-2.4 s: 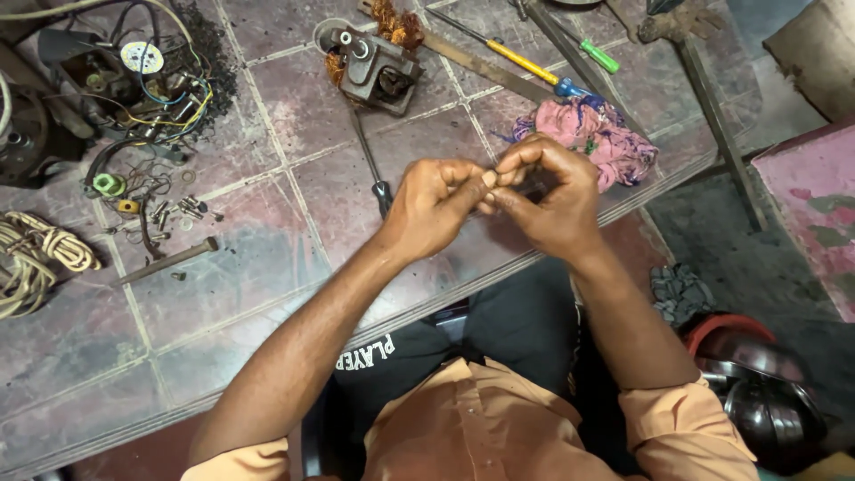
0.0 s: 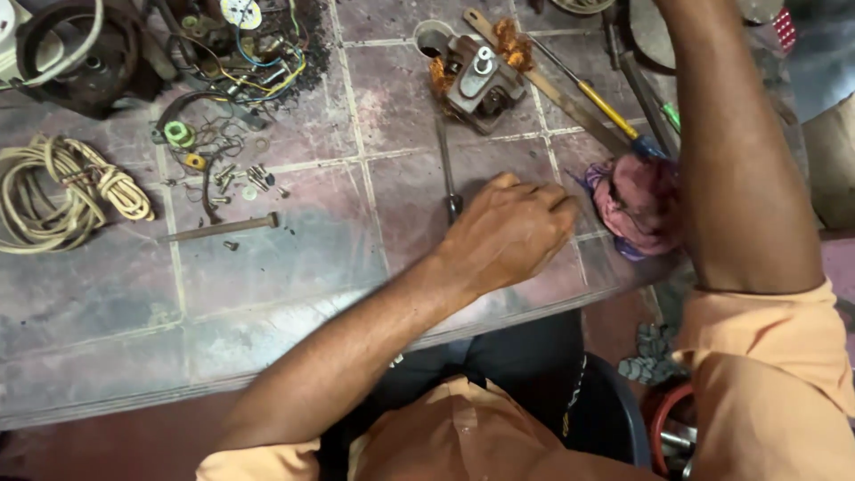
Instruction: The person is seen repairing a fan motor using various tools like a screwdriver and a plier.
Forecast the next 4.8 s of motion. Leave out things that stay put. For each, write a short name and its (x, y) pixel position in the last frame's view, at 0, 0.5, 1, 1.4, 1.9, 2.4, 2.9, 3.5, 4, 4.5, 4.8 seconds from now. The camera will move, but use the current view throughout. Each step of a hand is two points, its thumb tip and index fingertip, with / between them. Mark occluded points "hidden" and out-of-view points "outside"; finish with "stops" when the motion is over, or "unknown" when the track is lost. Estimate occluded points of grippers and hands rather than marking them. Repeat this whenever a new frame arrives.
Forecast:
metal motor with copper windings: (481, 77) (481, 77) (481, 77) (481, 77) (481, 77) (481, 77) (481, 77) (481, 77) (472, 122) (469, 132) (469, 132)
black-handled screwdriver: (449, 180) (449, 180) (449, 180) (470, 228) (579, 183) (492, 177) (453, 181) (584, 144) (569, 157) (579, 145) (579, 145)
pink and purple rag: (639, 203) (639, 203) (639, 203) (639, 203) (639, 203) (639, 203) (639, 203) (639, 203) (639, 203) (633, 204) (717, 192)
left hand: (563, 224)/(565, 205) (438, 85)/(429, 75) (416, 127)/(433, 73) (420, 129)/(434, 77) (440, 127)/(448, 76) (531, 161)/(502, 157) (479, 118)/(461, 145) (474, 111)/(471, 46) (447, 162)/(447, 156) (538, 253)/(539, 228) (738, 262)/(746, 173)

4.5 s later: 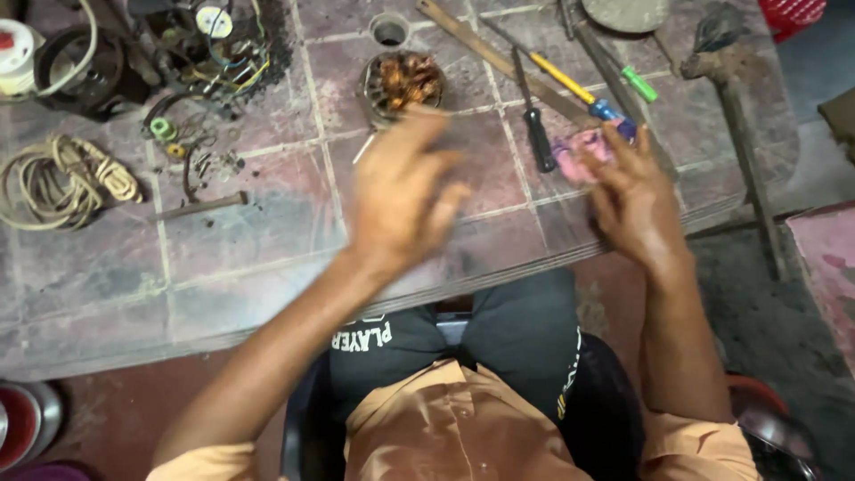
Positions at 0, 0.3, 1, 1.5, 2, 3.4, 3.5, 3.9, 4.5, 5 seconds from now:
metal motor with copper windings: (403, 88) (403, 88) (403, 88) (403, 88) (404, 84) (410, 80) (406, 83) (401, 84) (390, 80) (421, 106)
pink and purple rag: (590, 155) (631, 120) (582, 91) (602, 128) (621, 137) stops
left hand: (465, 186)/(456, 156) (652, 171)/(643, 82) (629, 226)/(573, 101) (391, 119)/(365, 64) (415, 126)/(400, 48) (400, 73)/(383, 41) (391, 71)/(380, 39) (375, 67)/(379, 50) (373, 107)/(365, 42) (433, 165)/(392, 60)
right hand: (589, 188)/(586, 158) (648, 120)/(647, 78) (619, 102)/(610, 55) (573, 165)/(594, 122) (421, 86)/(427, 18) (413, 72)/(423, 22) (416, 75)/(423, 25) (421, 71)/(424, 27) (498, 47)/(504, 22) (545, 141)/(555, 103)

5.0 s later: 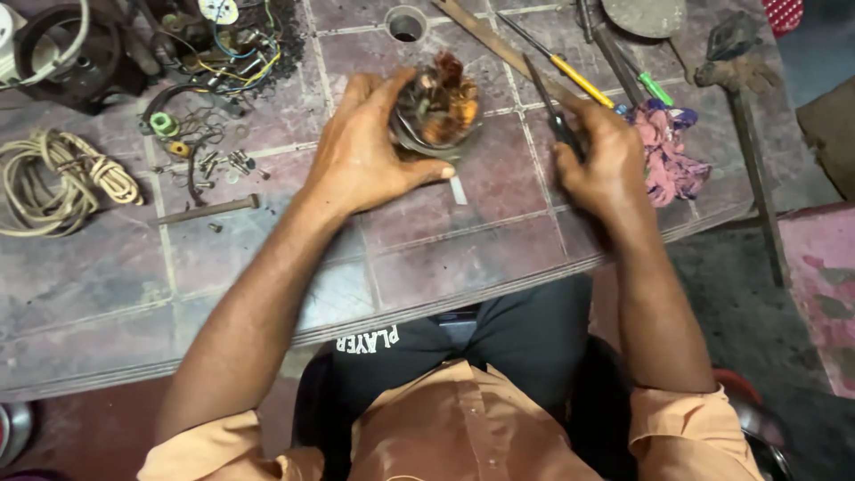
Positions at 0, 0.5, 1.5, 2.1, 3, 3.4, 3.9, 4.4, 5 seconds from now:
black-handled screwdriver: (553, 112) (555, 187) (543, 188) (523, 170) (544, 182) (533, 176) (489, 144) (524, 106) (533, 60)
left hand: (447, 174)/(402, 60) (470, 188)/(422, 64) (458, 192)/(427, 65) (454, 192)/(425, 67) (473, 186)/(422, 57) (469, 182)/(423, 66) (462, 174)/(423, 61) (462, 185)/(420, 65) (478, 144)/(438, 120)
right hand: (560, 145)/(572, 105) (568, 209)/(576, 184) (553, 210)/(557, 187) (519, 186)/(525, 164) (547, 197)/(551, 178) (530, 193)/(536, 173) (485, 159)/(492, 155) (522, 137)/(518, 139) (492, 99)/(506, 70)

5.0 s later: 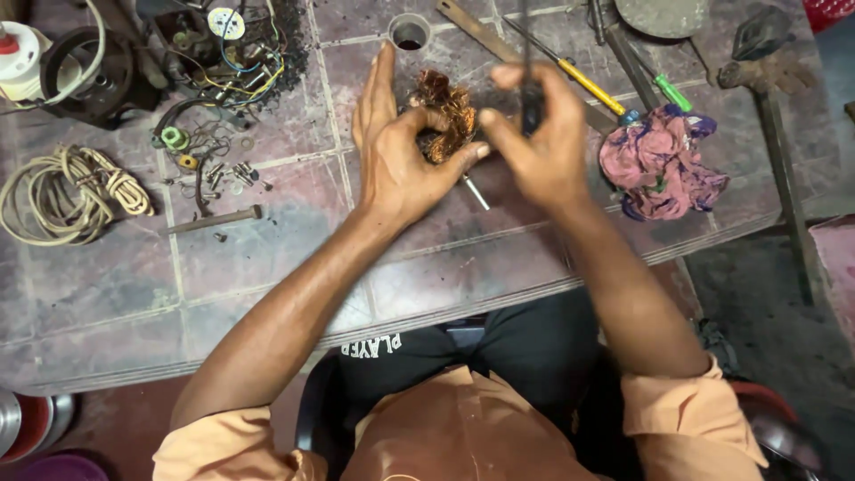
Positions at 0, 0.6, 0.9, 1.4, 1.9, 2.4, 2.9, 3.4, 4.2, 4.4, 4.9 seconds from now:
metal motor with copper windings: (444, 123) (445, 123) (446, 127) (435, 140) (435, 139) (438, 138) (427, 136) (441, 132) (432, 136) (434, 138) (430, 158)
black-handled screwdriver: (528, 72) (504, 77) (509, 79) (477, 90) (479, 95) (481, 94) (471, 100) (488, 82) (481, 95) (480, 95) (480, 114)
left hand: (480, 153)/(441, 129) (464, 151)/(449, 130) (460, 150)/(440, 140) (422, 127)/(416, 133) (424, 179)/(432, 124) (433, 138)/(423, 132) (392, 86)/(395, 108) (399, 101)/(407, 139) (435, 143)/(424, 105) (417, 138)/(414, 126) (426, 179)/(437, 91)
right hand: (492, 110)/(507, 81) (487, 121)/(480, 85) (485, 122)/(485, 82) (462, 145)/(458, 104) (454, 150)/(461, 92) (452, 143)/(455, 91) (441, 172)/(456, 97) (475, 107)/(481, 93) (471, 130)/(476, 104) (470, 131)/(475, 105) (472, 151)/(478, 123)

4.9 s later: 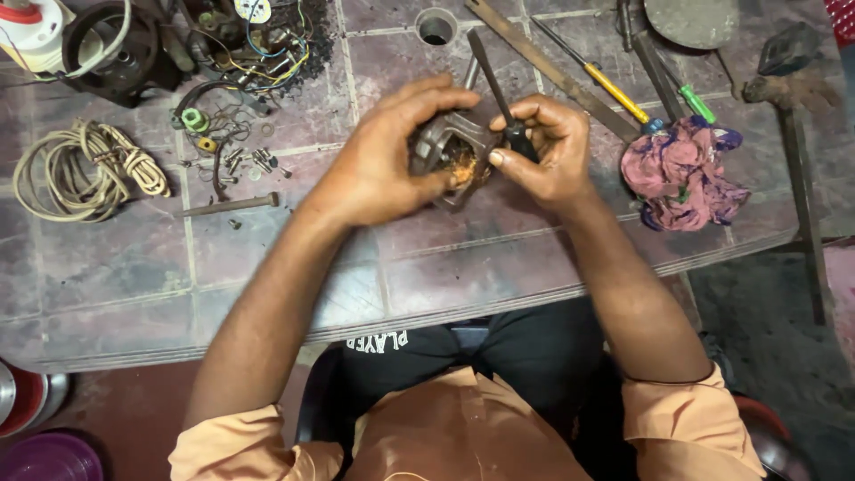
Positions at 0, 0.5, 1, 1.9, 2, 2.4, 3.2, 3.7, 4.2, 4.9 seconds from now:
metal motor with copper windings: (452, 155) (480, 144) (465, 157) (432, 120) (428, 118) (426, 114) (440, 122) (448, 120) (448, 122) (447, 111)
black-handled screwdriver: (505, 112) (522, 92) (518, 109) (551, 117) (547, 140) (535, 177) (569, 169) (522, 153) (513, 168) (512, 167)
left hand: (446, 176)/(467, 87) (493, 187)/(460, 45) (477, 187)/(456, 98) (442, 173)/(415, 37) (439, 179)/(414, 34) (452, 163)/(422, 55) (453, 177)/(418, 81) (462, 181)/(458, 65) (461, 174)/(452, 71) (469, 162)/(446, 74)
right hand: (494, 150)/(502, 122) (502, 149)/(513, 112) (497, 160)/(506, 124) (535, 164)/(548, 139) (548, 178)/(550, 153) (539, 205)/(550, 163) (590, 190)/(594, 160) (553, 178)/(540, 151) (535, 195)/(516, 150) (527, 197)/(516, 165)

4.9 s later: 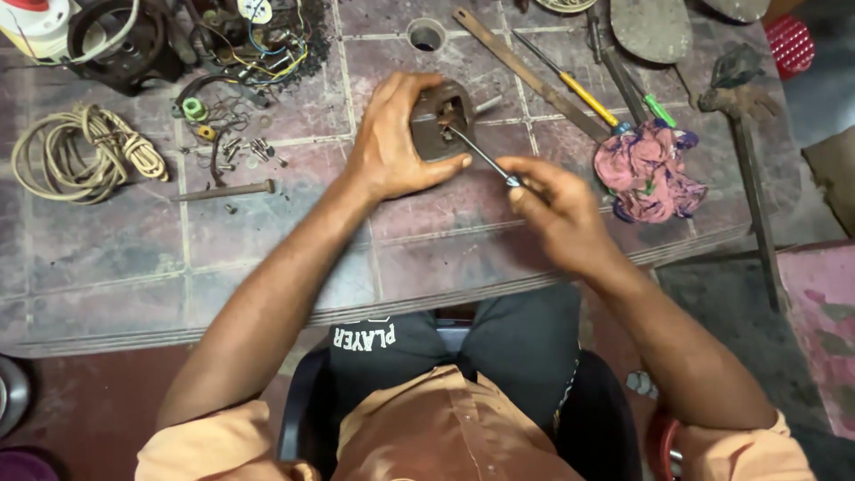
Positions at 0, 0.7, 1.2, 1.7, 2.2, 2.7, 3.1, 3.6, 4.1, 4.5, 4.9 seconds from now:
metal motor with copper windings: (441, 118) (442, 118) (439, 98) (437, 93) (430, 98) (441, 101) (439, 98) (438, 94) (443, 113) stops
black-handled screwdriver: (500, 170) (513, 178) (510, 158) (483, 164) (594, 165) (570, 145) (570, 145) (570, 145) (570, 145) (570, 145) (562, 168)
yellow screwdriver with blue handle: (585, 96) (585, 96) (585, 96) (585, 96) (585, 96) (582, 95) (680, 38) (714, 39) (553, 92) (545, 96) (550, 108)
left hand: (460, 165)/(441, 84) (461, 126)/(437, 79) (452, 82)/(427, 56) (435, 58)/(418, 48) (427, 72)/(418, 57) (429, 91)/(424, 40) (438, 96)/(429, 43) (461, 143)/(434, 43) (445, 99)/(416, 87) (424, 88)/(427, 64) (441, 110)/(434, 70)
right hand: (514, 198)/(503, 169) (488, 183)/(477, 185) (471, 162)/(462, 164) (442, 164)/(434, 162) (544, 179)/(548, 160) (603, 126)/(609, 113) (680, 59)/(680, 53) (659, 109)/(659, 86) (580, 131)/(576, 98) (554, 147)/(559, 130) (583, 195)/(582, 166)

